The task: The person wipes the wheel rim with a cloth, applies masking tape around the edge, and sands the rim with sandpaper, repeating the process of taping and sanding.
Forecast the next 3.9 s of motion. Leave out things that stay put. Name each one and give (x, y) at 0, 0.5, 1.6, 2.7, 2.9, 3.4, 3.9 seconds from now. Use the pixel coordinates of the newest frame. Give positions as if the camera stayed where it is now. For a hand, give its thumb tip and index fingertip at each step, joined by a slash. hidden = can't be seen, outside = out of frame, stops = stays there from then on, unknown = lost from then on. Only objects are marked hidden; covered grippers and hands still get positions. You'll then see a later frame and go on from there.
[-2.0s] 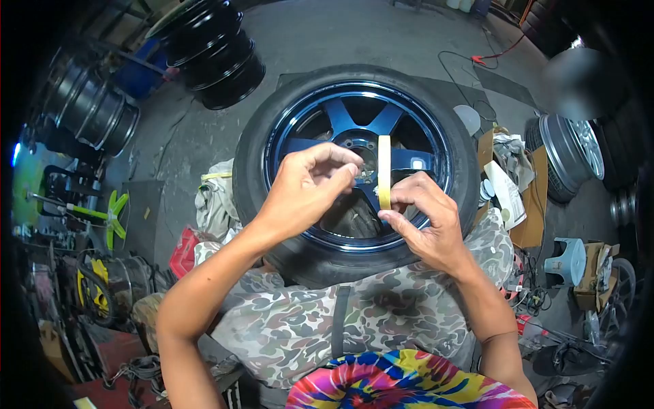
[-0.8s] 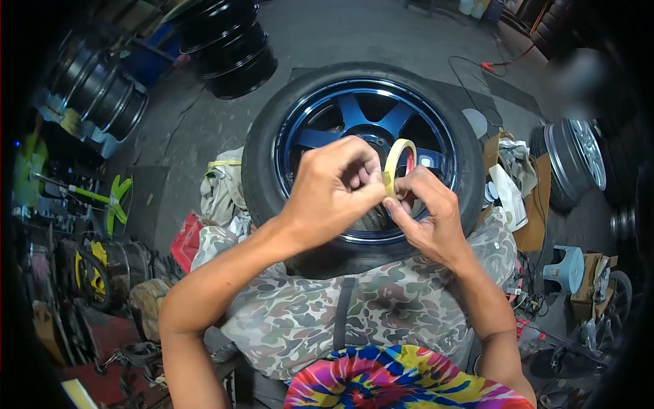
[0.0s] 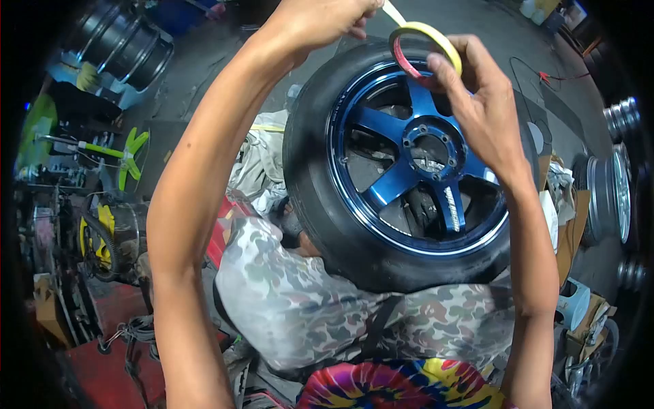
narrow masking tape roll: (425, 53) (390, 79) (338, 172) (373, 221) (346, 212) (338, 176) (353, 180)
left hand: outside/(380, 10) (345, 25)/(348, 31) (355, 94)/(352, 89) (323, 139)/(324, 140) (325, 123)/(321, 123) (355, 95)/(350, 90) (355, 96)/(351, 92)
right hand: (433, 59)/(438, 52) (390, 53)/(383, 47) (326, 150)/(347, 129) (361, 192)/(349, 178) (338, 182)/(334, 164) (329, 147)/(345, 134) (344, 154)/(358, 139)

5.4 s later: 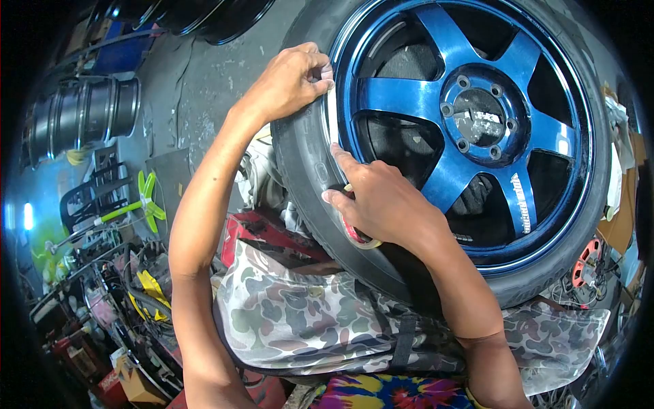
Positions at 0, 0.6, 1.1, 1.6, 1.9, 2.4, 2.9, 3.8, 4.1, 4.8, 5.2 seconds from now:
narrow masking tape roll: (361, 219) (360, 202) (348, 206) (347, 216) (363, 212) (354, 213) (353, 211) (359, 214) (356, 212) (361, 214) (350, 205)
left hand: (330, 78)/(323, 71) (321, 62)/(318, 62) (278, 83)/(277, 84) (299, 68)/(299, 72) (321, 68)/(314, 70) (332, 72)/(322, 65) (326, 73)/(319, 67) (327, 73)/(321, 68) (330, 73)/(324, 66) (329, 73)/(322, 68) (333, 61)/(326, 54)
right hand: (334, 194)/(345, 152) (346, 170)/(359, 134) (335, 152)/(333, 123) (334, 172)/(339, 137) (357, 169)/(351, 134) (324, 174)/(337, 139) (320, 180)/(336, 138) (326, 183)/(342, 141) (326, 183)/(339, 139) (332, 184)/(346, 139) (322, 175)/(341, 133)

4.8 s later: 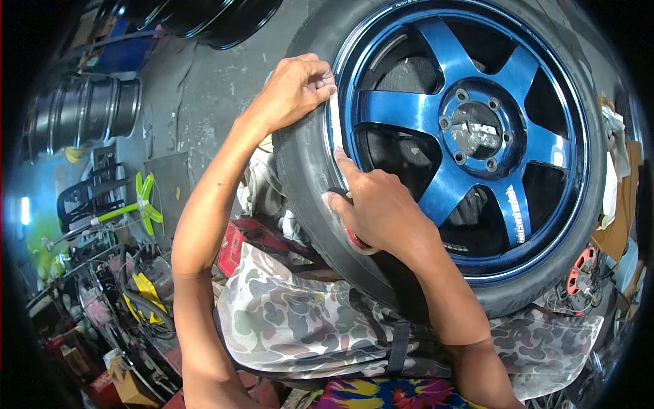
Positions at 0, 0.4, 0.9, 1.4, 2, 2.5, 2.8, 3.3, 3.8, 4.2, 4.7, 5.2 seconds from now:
narrow masking tape roll: (361, 224) (351, 215) (339, 206) (339, 206) (340, 207) (339, 206) (349, 208) (353, 207) (356, 209) (354, 211) (361, 214) (359, 216)
left hand: (333, 84)/(326, 79) (338, 73)/(331, 65) (336, 63)/(331, 58) (340, 59)/(338, 50) (329, 72)/(317, 72) (330, 79)/(309, 21) (332, 86)/(305, 28) (328, 94)/(304, 33) (328, 104)/(302, 39) (327, 112)/(304, 41) (325, 117)/(303, 43) (319, 114)/(312, 53)
right hand: (333, 194)/(348, 150) (324, 185)/(343, 144) (317, 175)/(337, 135) (317, 176)/(337, 134) (317, 176)/(337, 132) (319, 176)/(338, 134) (329, 178)/(344, 140) (328, 176)/(341, 137) (331, 179)/(342, 143) (331, 182)/(340, 144) (335, 185)/(342, 145) (340, 188)/(343, 150)

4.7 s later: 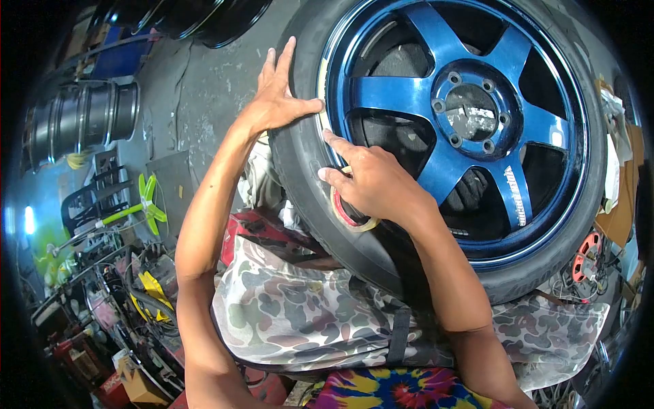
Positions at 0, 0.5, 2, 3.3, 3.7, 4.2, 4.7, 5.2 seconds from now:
narrow masking tape roll: (355, 199) (352, 202) (371, 216) (380, 233) (385, 235) (398, 243) (414, 245) (423, 248)
left hand: (317, 106)/(292, 36) (310, 102)/(300, 44) (302, 169)/(326, 151) (316, 157)/(329, 148) (319, 165)/(330, 157) (323, 180)/(336, 172) (327, 189)/(342, 181) (327, 193)/(343, 185)
right hand: (327, 170)/(333, 131) (332, 174)/(335, 136) (348, 192)/(344, 157) (352, 213)/(346, 177) (361, 211)/(353, 184) (371, 223)/(364, 199) (387, 223)/(374, 208) (392, 233)/(386, 221)

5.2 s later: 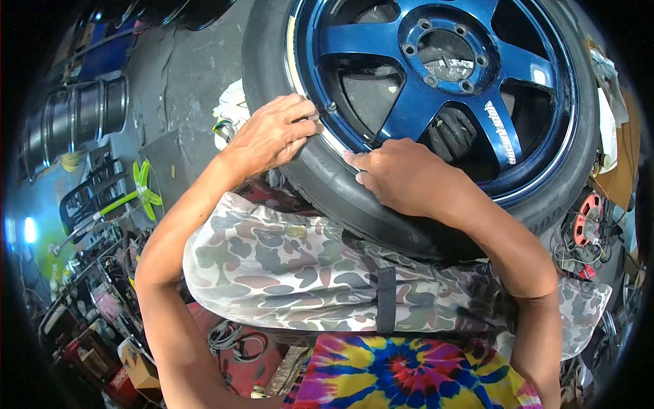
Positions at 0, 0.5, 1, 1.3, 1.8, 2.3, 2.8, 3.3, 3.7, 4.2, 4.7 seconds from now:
narrow masking tape roll: (402, 187) (412, 190) (420, 194) (417, 191) (423, 187) (438, 190) (453, 193) (454, 194) (454, 188) hidden hidden
left hand: (300, 138)/(314, 128) (312, 145)/(320, 138) (321, 156)/(331, 150) (324, 168)/(349, 157) (319, 153)/(342, 140) (330, 160)/(350, 149) (344, 169)/(364, 160) (360, 179)/(380, 168) (367, 180)/(384, 168) (372, 184)/(384, 173) (393, 192)/(398, 180)
right hand: (366, 170)/(361, 162) (375, 170)/(362, 166) (379, 178)/(365, 168) (395, 176)/(382, 170) (403, 173)/(388, 164) (411, 187)/(392, 178) (418, 192)/(401, 183) (424, 190)/(407, 184) (431, 181)/(419, 177) (436, 186)/(417, 180) (437, 181)/(429, 177)

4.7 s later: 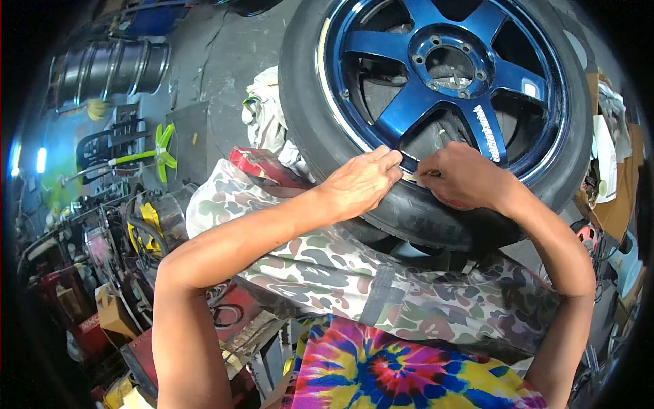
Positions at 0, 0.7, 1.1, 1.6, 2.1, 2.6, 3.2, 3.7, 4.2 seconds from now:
narrow masking tape roll: hidden (506, 165) (496, 157) (501, 176) (490, 164) stops
left hand: (385, 183)/(392, 173) (390, 163)/(399, 153) (253, 80)/(253, 74) (241, 115)/(239, 119) (231, 137)/(236, 140) (248, 122)/(258, 116) (150, 215)/(150, 204) (278, 219)/(272, 204) (265, 213)/(257, 212)
right hand: (426, 177)/(420, 174) (501, 130)/(499, 139) (491, 137)/(496, 118) (509, 136)/(508, 123) (533, 96)/(534, 92) (606, 226)/(603, 230) (568, 222)/(568, 220) (618, 163)/(612, 161) (590, 149)/(587, 154)

